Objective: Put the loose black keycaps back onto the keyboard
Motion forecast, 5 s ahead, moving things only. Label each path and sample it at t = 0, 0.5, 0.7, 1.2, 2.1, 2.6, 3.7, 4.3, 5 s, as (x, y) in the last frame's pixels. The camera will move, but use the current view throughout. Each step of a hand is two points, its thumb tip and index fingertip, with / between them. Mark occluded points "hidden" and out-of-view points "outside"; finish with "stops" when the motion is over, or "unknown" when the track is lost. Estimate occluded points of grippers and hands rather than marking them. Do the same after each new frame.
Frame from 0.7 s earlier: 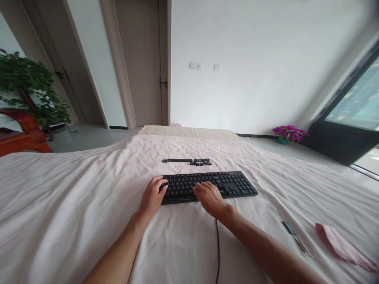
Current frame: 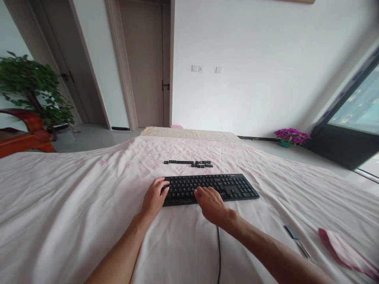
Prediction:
small black keycap: (192, 166) (192, 166) (192, 166) (192, 165) (175, 183) (188, 181) hidden hidden hidden
right hand: (205, 201)/(197, 200) (196, 165)/(196, 166) (195, 164)/(196, 166) (192, 165)/(191, 166) (177, 186)/(179, 189) (189, 183)/(188, 183) (202, 195)/(204, 199) (208, 198)/(202, 197) (201, 166)/(199, 167)

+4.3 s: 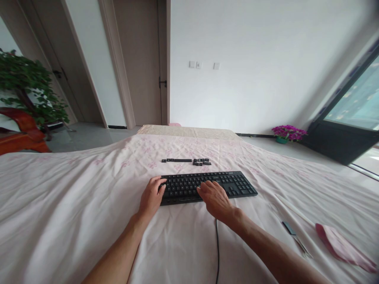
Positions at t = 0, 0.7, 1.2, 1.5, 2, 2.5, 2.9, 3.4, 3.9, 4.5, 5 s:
small black keycap: (194, 163) (194, 163) (193, 163) (176, 171) (171, 184) (174, 186) (175, 187) (207, 182) hidden hidden hidden
left hand: (163, 185)/(167, 180) (161, 184)/(166, 179) (161, 184)/(165, 179) (166, 184)/(167, 173) (170, 187)/(172, 181) (172, 190)/(175, 183) (172, 190)/(175, 185) (166, 185)/(168, 176) stops
right hand: (207, 195)/(200, 194) (199, 163)/(197, 164) (194, 162)/(194, 164) (179, 170)/(178, 171) (173, 182)/(173, 188) (175, 185)/(175, 190) (177, 187)/(176, 190) (207, 182)/(206, 180) (206, 191)/(204, 190) (204, 193)/(206, 195) (204, 193)/(207, 196)

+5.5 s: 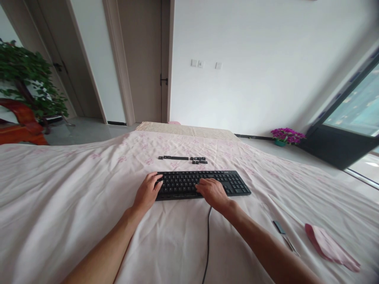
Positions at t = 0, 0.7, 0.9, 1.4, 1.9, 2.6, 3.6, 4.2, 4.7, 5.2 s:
small black keycap: (194, 163) (194, 163) (194, 163) (194, 163) (194, 163) (192, 161) (172, 185) (172, 187) (173, 189) (190, 183)
left hand: (160, 181)/(162, 175) (160, 181)/(163, 176) (160, 181)/(162, 176) (160, 182)/(163, 176) (160, 181)/(163, 176) (160, 181)/(163, 175) (171, 186)/(173, 181) (169, 189)/(173, 183) (170, 190)/(175, 186) (169, 188)/(172, 178)
right hand: (198, 190)/(200, 193) (198, 189)/(200, 193) (198, 190)/(200, 194) (206, 196)/(197, 191) (197, 163)/(196, 163) (194, 161)/(193, 162) (175, 185)/(176, 188) (176, 187)/(175, 188) (176, 189)/(176, 190) (192, 186)/(189, 184)

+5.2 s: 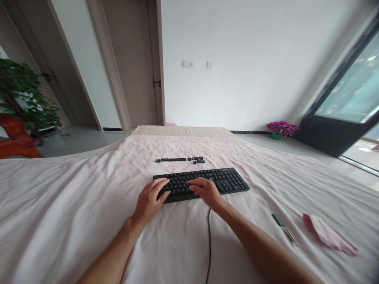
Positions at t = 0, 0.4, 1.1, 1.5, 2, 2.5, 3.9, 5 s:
small black keycap: (195, 163) (195, 163) (195, 163) (195, 163) (195, 163) (195, 163) (170, 182) (203, 183)
left hand: (166, 192)/(169, 181) (158, 186)/(161, 179) (158, 186)/(161, 181) (158, 187)/(162, 181) (159, 187)/(163, 182) (158, 185)/(161, 181) (167, 188)/(169, 178) (159, 185)/(162, 177)
right hand: (190, 187)/(187, 185) (202, 188)/(200, 187) (201, 190)/(202, 191) (202, 188)/(202, 192) (206, 194)/(200, 192) (200, 163)/(199, 163) (171, 182)/(175, 187) (203, 185)/(201, 183)

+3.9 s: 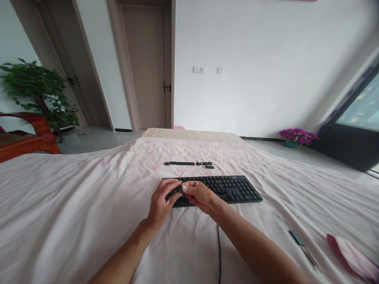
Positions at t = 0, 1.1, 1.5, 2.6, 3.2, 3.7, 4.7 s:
small black keycap: (181, 186) (213, 190) hidden hidden hidden hidden hidden
wide black keycap: (210, 167) (210, 167) (210, 167) (210, 167) (210, 167) (210, 168) (193, 202)
left hand: (178, 192)/(180, 182) (169, 189)/(172, 180) (166, 190)/(169, 183) (167, 190)/(171, 185) (166, 189)/(170, 184) (166, 189)/(169, 185) (192, 207)/(193, 191)
right hand: (183, 187)/(186, 192) (213, 193)/(211, 190) (215, 195)/(212, 193) (222, 203)/(212, 197) (216, 168)/(214, 167) (211, 170)/(210, 168) (195, 199)/(191, 202)

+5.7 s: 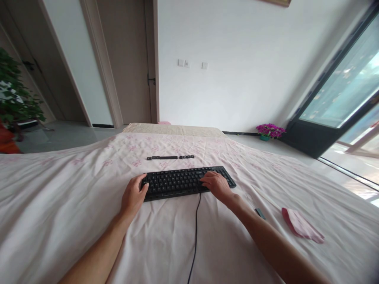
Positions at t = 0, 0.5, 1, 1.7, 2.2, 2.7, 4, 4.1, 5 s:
left hand: (146, 183)/(146, 174) (146, 183)/(148, 175) (146, 184)/(149, 177) (147, 184)/(150, 177) (147, 183)/(150, 178) (147, 184)/(151, 179) (153, 185)/(150, 175) (152, 185)/(150, 175) (189, 198)/(187, 182)
right hand: (203, 183)/(200, 181) (201, 184)/(201, 187) (201, 183)/(201, 186) (203, 182)/(202, 186) (203, 182)/(203, 187) (207, 186)/(202, 190) (204, 195)/(199, 187) (203, 194)/(197, 187) (216, 182)/(211, 177)

